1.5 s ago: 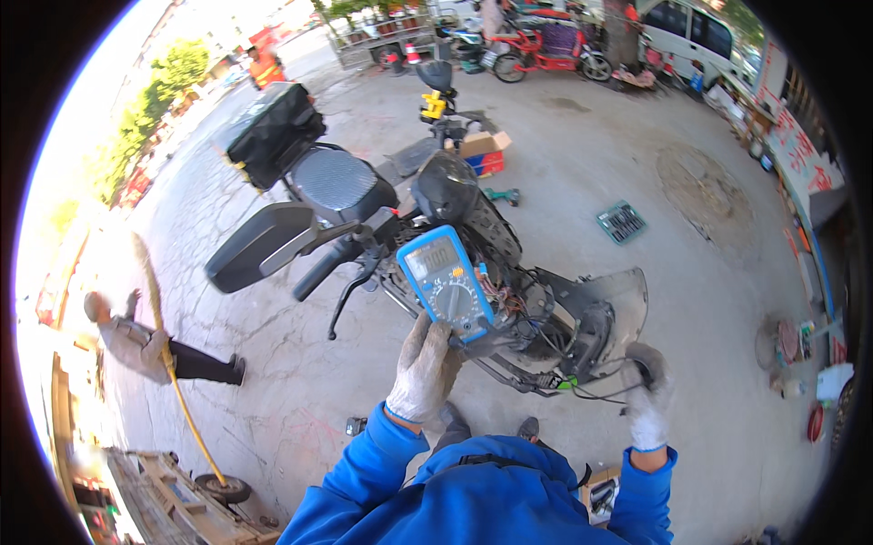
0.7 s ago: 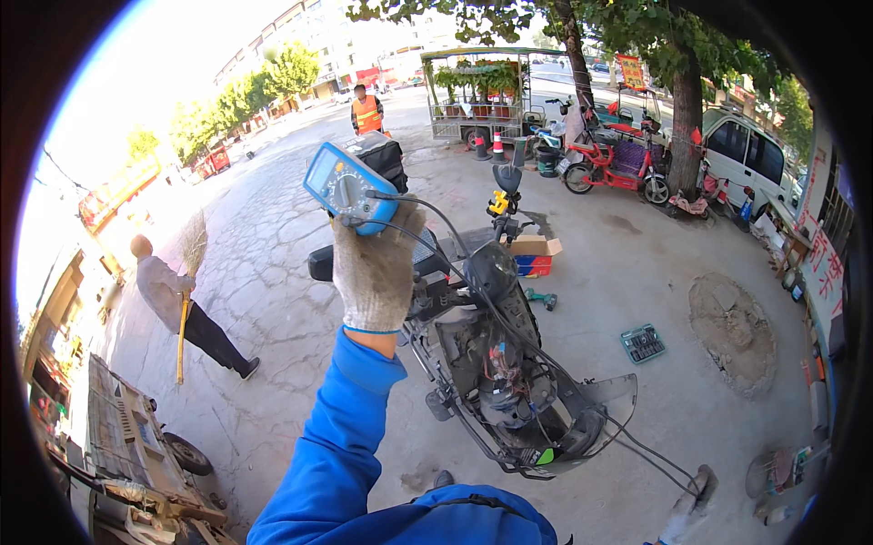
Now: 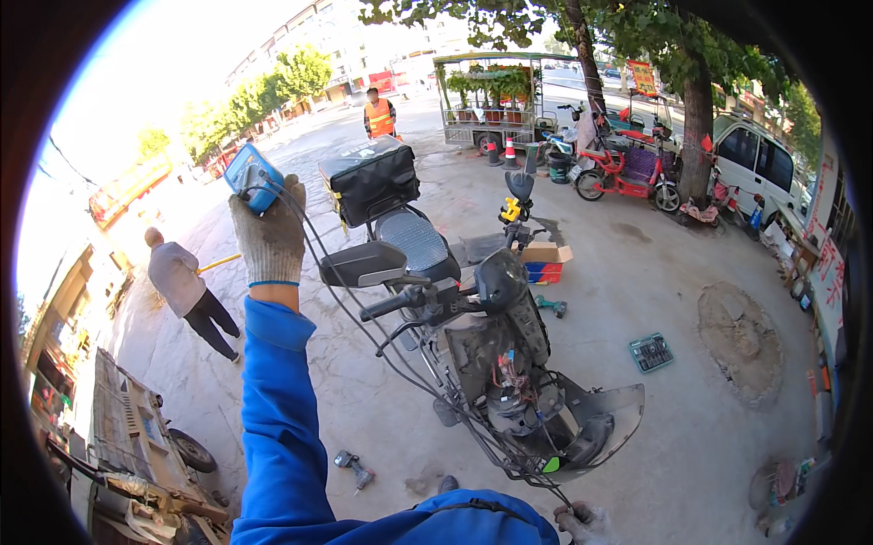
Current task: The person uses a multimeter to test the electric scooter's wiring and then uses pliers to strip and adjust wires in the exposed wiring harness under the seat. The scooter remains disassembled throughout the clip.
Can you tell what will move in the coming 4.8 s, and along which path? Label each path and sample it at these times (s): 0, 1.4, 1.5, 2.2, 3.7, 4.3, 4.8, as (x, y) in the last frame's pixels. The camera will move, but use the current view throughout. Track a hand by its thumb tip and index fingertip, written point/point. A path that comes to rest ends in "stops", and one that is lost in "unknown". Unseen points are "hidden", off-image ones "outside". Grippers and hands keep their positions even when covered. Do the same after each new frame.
blue digital multimeter: (254, 178) (516, 426) (518, 431) (555, 406) (555, 398) stops
gray test probe: hidden (645, 506) (642, 508) (601, 526) (563, 425) (476, 415) (443, 405)
black test probe: hidden (697, 521) (694, 525) hidden hidden hidden (497, 419)
left hand: (234, 199)/(267, 178) (499, 430)/(507, 438) (503, 432)/(510, 441) (549, 414)/(552, 417) (510, 427)/(513, 434) (465, 441)/(492, 453) (460, 418)/(471, 411)
right hand: (561, 516)/(556, 510) (724, 518)/(700, 514) (721, 521)/(697, 517) outside (602, 430)/(585, 428) (537, 390)/(523, 381) (518, 402)/(503, 401)

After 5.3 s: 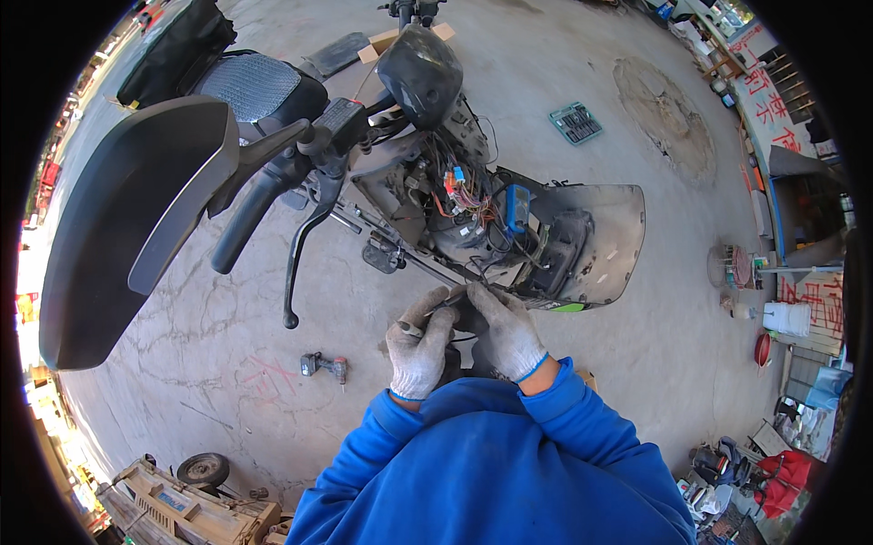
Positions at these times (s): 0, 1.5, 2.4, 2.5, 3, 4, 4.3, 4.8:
gray test probe: (411, 328) (431, 238) (435, 219) (435, 216) (435, 202) (430, 187) stops
black test probe: (452, 298) (509, 210) (496, 211) (496, 209) (496, 205) (491, 190) (489, 190) (478, 175)
red wire connector: (446, 200) (446, 200) (446, 200) (446, 200) (456, 195) (462, 189) stops
left hand: (444, 310)/(441, 288) (448, 225)/(452, 224) (447, 211)/(455, 208) (448, 209)/(455, 205) (451, 196)/(459, 197) (451, 179)/(456, 187) stops
right hand: (477, 291)/(461, 292) (504, 200)/(502, 206) (492, 224)/(483, 213) (492, 223)/(483, 214) (495, 218)/(487, 212) (505, 209)/(493, 204) (508, 212)/(495, 197) (499, 209)/(485, 187)

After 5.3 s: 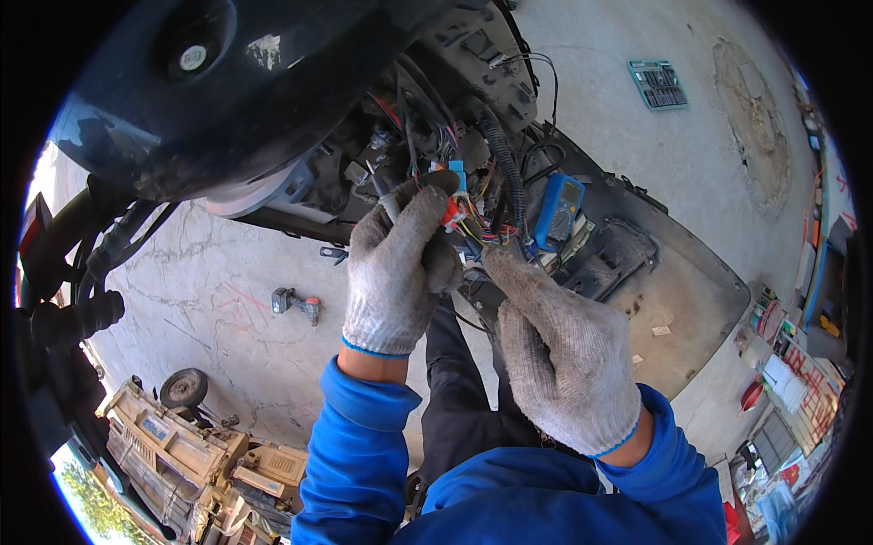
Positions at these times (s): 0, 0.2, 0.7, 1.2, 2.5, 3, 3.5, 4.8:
gray test probe: (386, 198) (391, 193) (391, 197) (393, 201) (464, 339) (512, 296) (515, 287) (493, 277)
black test probe: (473, 247) (473, 247) (469, 246) (469, 245) (545, 309) stops
red wire connector: (450, 211) (451, 215) (450, 218) (450, 222) (442, 217) (440, 220) (449, 224) (439, 229)
left hand: (426, 189)/(452, 183) (421, 189)/(449, 186) (422, 192)/(452, 192) (423, 196)/(448, 197) (407, 187)/(442, 192) (408, 192)/(423, 199) (414, 195)/(432, 199) (404, 194)/(426, 199)
right hand: (510, 310)/(498, 256) (512, 313)/(500, 263) (503, 300)/(492, 262) (502, 296)/(485, 259) (485, 399)/(483, 378) (539, 339)/(546, 334) (538, 323)/(549, 326) (492, 300)/(495, 309)

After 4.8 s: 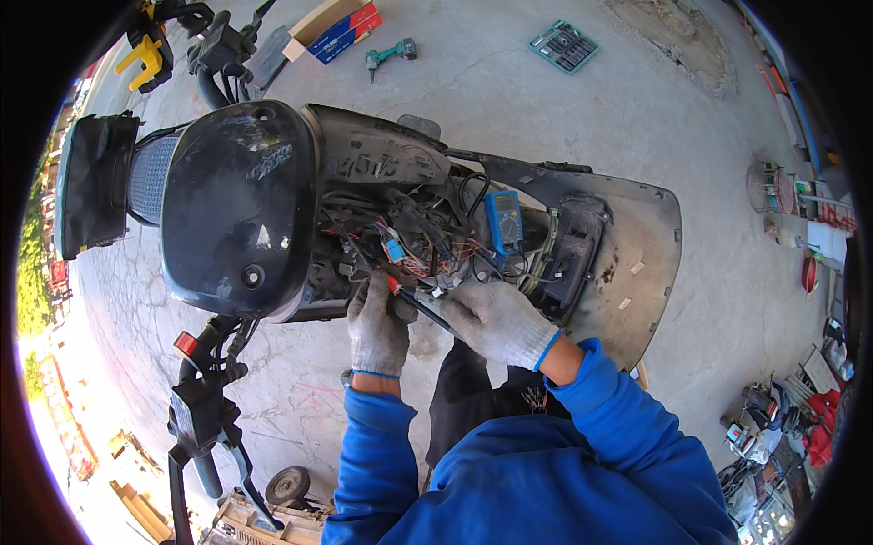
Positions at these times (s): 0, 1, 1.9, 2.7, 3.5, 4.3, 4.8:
gray test probe: (442, 297) (429, 293) (424, 292) (423, 290) (431, 287) (441, 288) (437, 307)
red wire connector: (393, 285) (393, 280) (393, 281) (393, 280) (401, 279) (408, 276) (385, 277)
right hand: (444, 311)/(457, 316) (431, 306)/(451, 313) (430, 309)/(449, 306) (430, 302)/(451, 306) (442, 299)/(459, 302) (451, 299)/(460, 295) (457, 325)/(460, 313)

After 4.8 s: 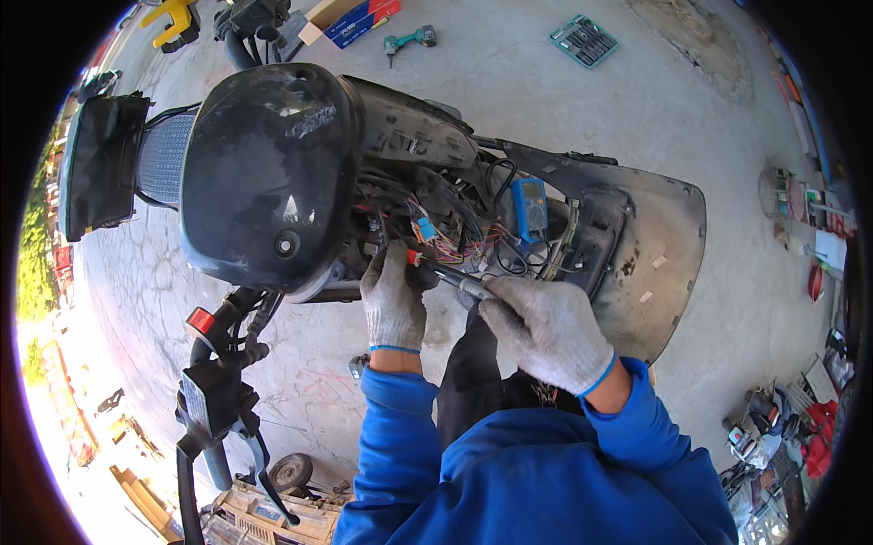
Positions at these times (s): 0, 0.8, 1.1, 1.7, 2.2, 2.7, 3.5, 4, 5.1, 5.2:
gray test probe: (473, 289) (440, 280) (438, 279) (435, 281) (441, 288) (479, 286) (477, 294) (478, 294) (456, 273) (457, 275)
black test probe: (452, 278) (452, 278) (452, 278) (452, 278) (452, 278) (452, 278) (452, 278) (452, 278) (470, 296) (476, 297)
left hand: (394, 242)/(412, 241) (389, 241)/(408, 239) (391, 244)/(406, 236) (389, 246)/(409, 238) (385, 248)/(405, 239) (384, 244)/(403, 237) (389, 247)/(403, 239) (391, 247)/(404, 239) (372, 296)/(387, 285) (370, 306)/(386, 297)
right hand: (494, 308)/(496, 296) (462, 308)/(454, 279) (457, 309)/(452, 277) (454, 313)/(445, 284) (459, 308)/(451, 282) (463, 304)/(452, 287) (455, 302)/(448, 285) (454, 304)/(448, 288) (471, 289)/(465, 299) (473, 286)/(467, 298)

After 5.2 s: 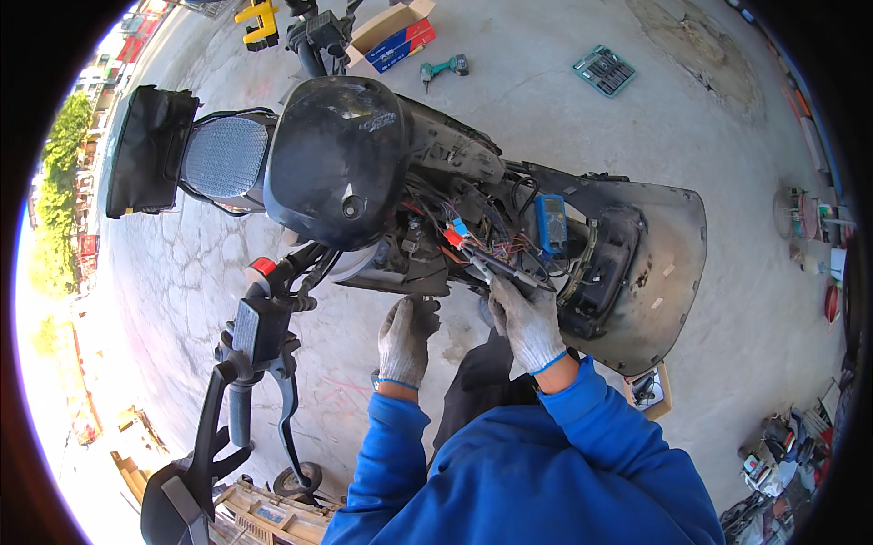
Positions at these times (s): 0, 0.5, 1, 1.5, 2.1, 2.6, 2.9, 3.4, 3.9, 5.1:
gray test probe: (483, 268) (480, 275) (476, 279) (473, 286) (491, 300) (488, 305) (494, 296) (494, 275) (497, 286) (497, 290)
black test probe: (498, 266) (509, 275) (510, 278) (506, 284) (499, 277) (492, 278) (495, 281) (486, 291) stops
left hand: (403, 300)/(417, 293) (421, 245)/(429, 233) (420, 236)/(432, 228) (425, 238)/(431, 230) (414, 230)/(418, 217) (414, 233)/(414, 222) (399, 280)/(407, 268) (215, 424)/(221, 387) (226, 414)/(217, 397) (230, 415)/(222, 397)
right hand: (497, 278)/(491, 290) (495, 285)/(490, 292) (492, 288)/(487, 288) (484, 294)/(478, 294) (474, 298)/(464, 298) (469, 301)/(461, 298) (478, 299)/(472, 297) (491, 286)/(487, 290) (482, 289)/(476, 290) (482, 292)/(474, 292)

